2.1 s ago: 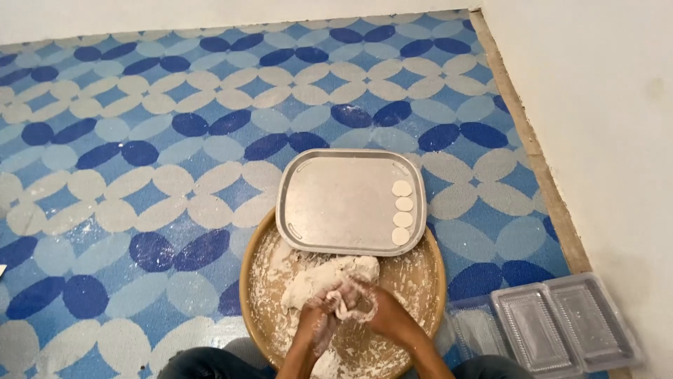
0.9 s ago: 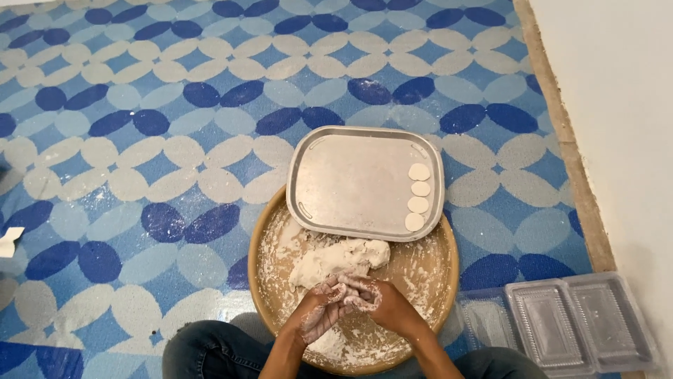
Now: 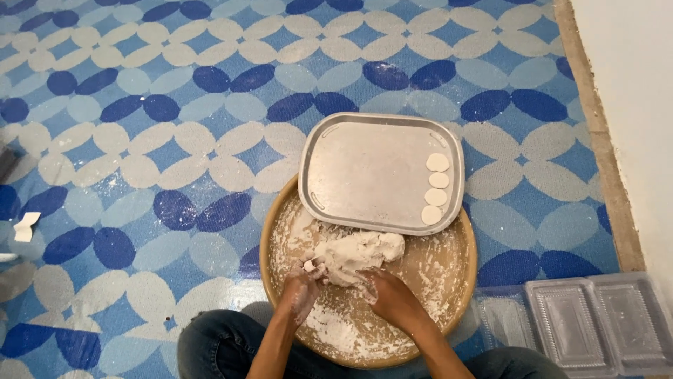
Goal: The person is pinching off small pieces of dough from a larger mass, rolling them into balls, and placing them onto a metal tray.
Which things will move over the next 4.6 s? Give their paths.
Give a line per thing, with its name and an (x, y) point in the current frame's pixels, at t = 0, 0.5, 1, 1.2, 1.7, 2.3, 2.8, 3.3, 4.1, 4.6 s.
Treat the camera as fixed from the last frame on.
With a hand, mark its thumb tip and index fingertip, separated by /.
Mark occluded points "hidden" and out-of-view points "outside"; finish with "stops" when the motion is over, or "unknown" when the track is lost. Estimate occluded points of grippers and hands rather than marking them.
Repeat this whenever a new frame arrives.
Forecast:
small dough ball or disc: (310, 267) (305, 271) (294, 265) (288, 258) (289, 261) (284, 260) (287, 261) (284, 260) hidden hidden
left hand: (314, 279)/(313, 257) (297, 265)/(310, 264) (295, 263)/(292, 251) (289, 256)/(286, 246) (290, 258)/(289, 250) (283, 259)/(281, 251) (284, 260)/(282, 251) (282, 257)/(280, 248) (309, 272)/(315, 254) (350, 295)/(346, 270)
right hand: (383, 302)/(359, 272) (365, 300)/(350, 266) (321, 238)/(317, 214) (323, 246)/(312, 217) (328, 242)/(315, 222) (316, 254)/(313, 234) (309, 257)/(306, 243) (308, 264)/(299, 253) (329, 292)/(333, 262) (360, 314)/(390, 270)

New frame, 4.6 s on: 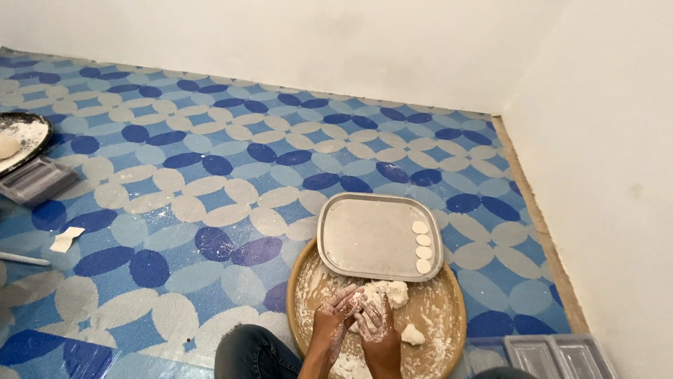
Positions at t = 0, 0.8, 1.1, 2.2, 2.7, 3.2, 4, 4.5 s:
small dough ball or disc: hidden (373, 307) (373, 304) (364, 314) (361, 312) (352, 314) (349, 317) (368, 311)
left hand: (355, 308)/(351, 292) (367, 312)/(367, 295) (366, 309)/(370, 288) (353, 290)/(369, 296) (363, 314)/(360, 300) (357, 317)/(351, 310) (345, 308)/(352, 309) (364, 295)/(374, 286)
right hand: (358, 332)/(385, 296) (391, 337)/(400, 289) (385, 331)/(378, 293) (380, 339)/(373, 295) (368, 333)/(375, 298) (381, 322)/(393, 293) (383, 319)/(392, 292) (388, 287)/(384, 268)

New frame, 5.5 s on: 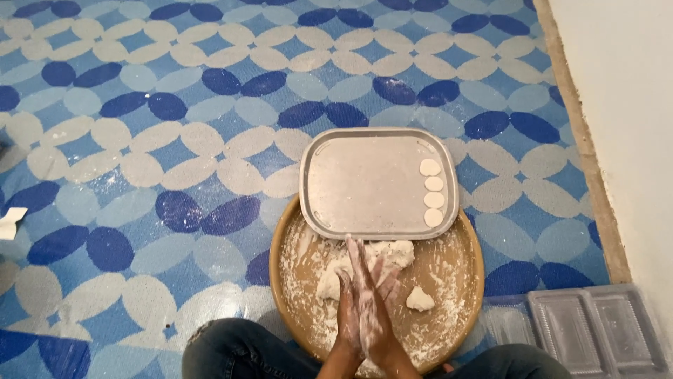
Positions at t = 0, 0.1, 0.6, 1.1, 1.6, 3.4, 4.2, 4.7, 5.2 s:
left hand: (338, 278)/(358, 258) (340, 279)/(361, 260) (343, 276)/(359, 253) (316, 267)/(334, 242) (357, 286)/(374, 263) (332, 276)/(362, 287) (326, 275)/(347, 279) (363, 315)/(365, 298) (329, 289)/(336, 284)
right hand: (364, 293)/(359, 249) (363, 295)/(360, 248) (377, 289)/(373, 251) (382, 283)/(348, 246) (375, 293)/(374, 240) (358, 289)/(372, 248) (360, 295)/(376, 251) (380, 317)/(386, 283) (376, 359)/(360, 341)

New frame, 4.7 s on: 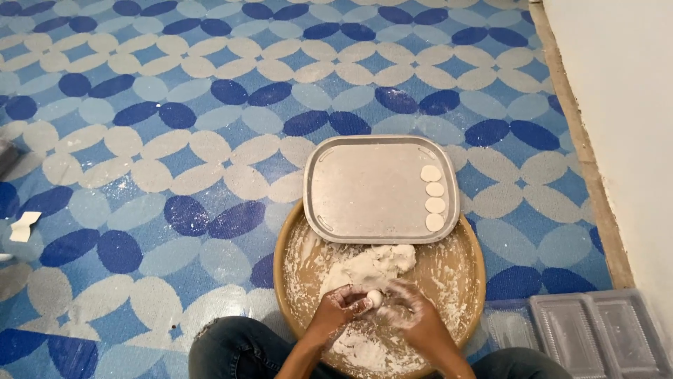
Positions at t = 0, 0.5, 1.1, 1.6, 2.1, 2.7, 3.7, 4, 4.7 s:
small dough ball or disc: (374, 299) hidden hidden hidden hidden hidden (355, 298) (359, 304) (355, 296)
left hand: (368, 309)/(370, 293) (335, 284)/(342, 280) (340, 291)/(341, 281) (339, 292)/(342, 280) (341, 291)/(343, 282) (345, 295)/(349, 288) (349, 295)/(354, 294) (356, 308)/(360, 297) (348, 297)/(357, 295)
right hand: (385, 312)/(391, 279) (381, 355)/(365, 337) (374, 348)/(354, 329) (381, 359)/(348, 332) (364, 350)/(354, 325) (373, 343)/(348, 338) (378, 334)/(367, 302) (367, 328)/(366, 300) (367, 330)/(375, 290)

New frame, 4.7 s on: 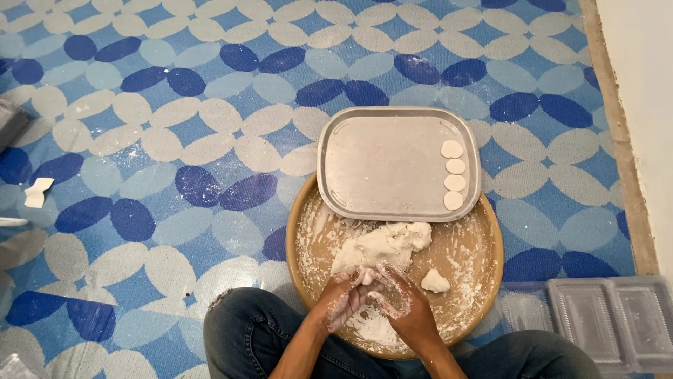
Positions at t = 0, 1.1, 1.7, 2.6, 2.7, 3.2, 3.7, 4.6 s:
small dough ball or disc: (367, 275) (374, 285) (377, 284) (383, 282) stops
left hand: (360, 275)/(369, 274) (377, 290)/(370, 262) (378, 296)/(368, 262) (372, 298)/(365, 261) (378, 297)/(369, 265) (379, 300)/(371, 271) (378, 299)/(369, 265) (376, 293)/(368, 264)
right hand: (379, 308)/(387, 270) (380, 305)/(378, 280) (387, 290)/(386, 269) (389, 292)/(393, 267) (388, 294)/(392, 268) (395, 296)/(392, 274) (388, 293)/(396, 264) (384, 292)/(391, 267)

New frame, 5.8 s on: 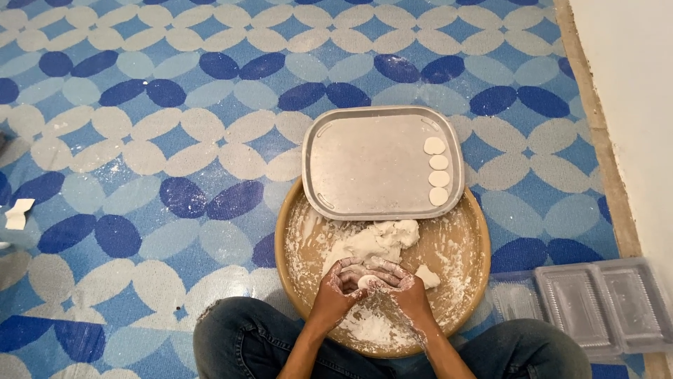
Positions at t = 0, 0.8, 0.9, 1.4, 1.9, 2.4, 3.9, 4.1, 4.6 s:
left hand: (369, 295)/(359, 267) (374, 300)/(361, 261) (370, 298)/(359, 260) (368, 295)/(349, 256) (369, 293)/(352, 259) stops
right hand: (379, 290)/(380, 264) (374, 292)/(374, 264) (378, 289)/(381, 272) (376, 291)/(380, 262) (379, 291)/(381, 266) (378, 291)/(384, 276) (384, 289)/(384, 276) (384, 277)/(383, 269) (381, 285)/(384, 268)

